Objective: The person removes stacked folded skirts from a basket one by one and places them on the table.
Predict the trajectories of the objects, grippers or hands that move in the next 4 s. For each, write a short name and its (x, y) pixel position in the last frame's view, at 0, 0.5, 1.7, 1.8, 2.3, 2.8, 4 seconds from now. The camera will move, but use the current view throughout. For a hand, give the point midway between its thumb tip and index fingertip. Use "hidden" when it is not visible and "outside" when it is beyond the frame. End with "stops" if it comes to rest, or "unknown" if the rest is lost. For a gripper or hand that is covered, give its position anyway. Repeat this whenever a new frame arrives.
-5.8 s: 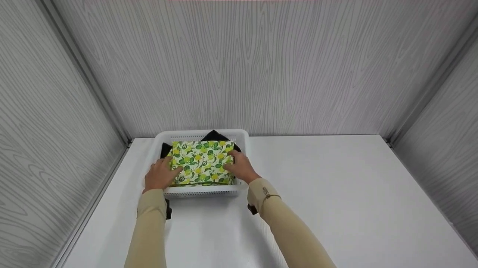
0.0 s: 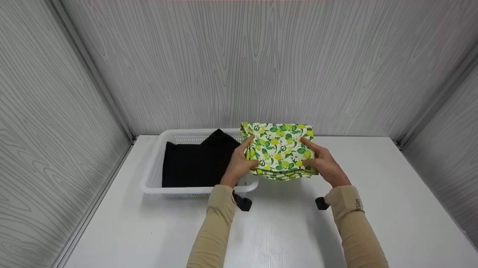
green and yellow lemon-print skirt: (279, 150) (292, 150) (294, 166) (293, 167) (292, 167) (292, 161) (292, 163)
left hand: (253, 145) (265, 146) (274, 160) (273, 161) (269, 166) (273, 163) (225, 144)
right hand: (298, 146) (309, 147) (313, 162) (314, 162) (315, 168) (319, 165) (276, 141)

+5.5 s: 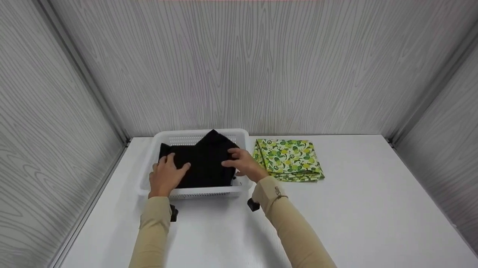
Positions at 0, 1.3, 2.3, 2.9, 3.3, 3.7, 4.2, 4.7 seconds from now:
left hand: (178, 154) (173, 158) (169, 160) (172, 159) (175, 161) (174, 161) (174, 164) (174, 160)
right hand: (223, 153) (219, 161) (216, 163) (222, 160) (214, 158) (208, 163) (210, 164) unknown

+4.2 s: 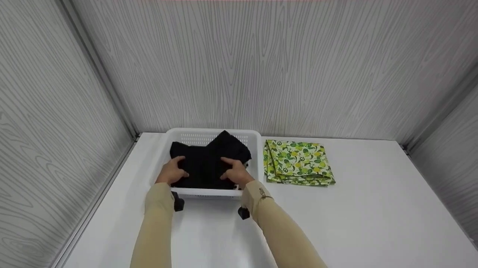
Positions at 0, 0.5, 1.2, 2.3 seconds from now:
black folded skirt: (208, 165) (209, 163) (212, 157) (225, 147)
left hand: (183, 162) (183, 157) (182, 151) (194, 141)

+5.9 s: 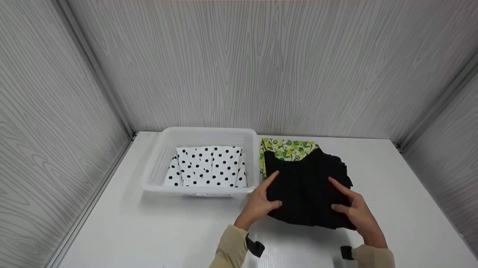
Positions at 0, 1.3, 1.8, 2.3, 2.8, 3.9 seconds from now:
black folded skirt: (307, 189) (302, 203) stops
left hand: (277, 182) (270, 194) (269, 196) (269, 206) (262, 189) (205, 161)
right hand: (326, 188) (320, 202) (320, 204) (330, 200) (316, 182) (268, 157)

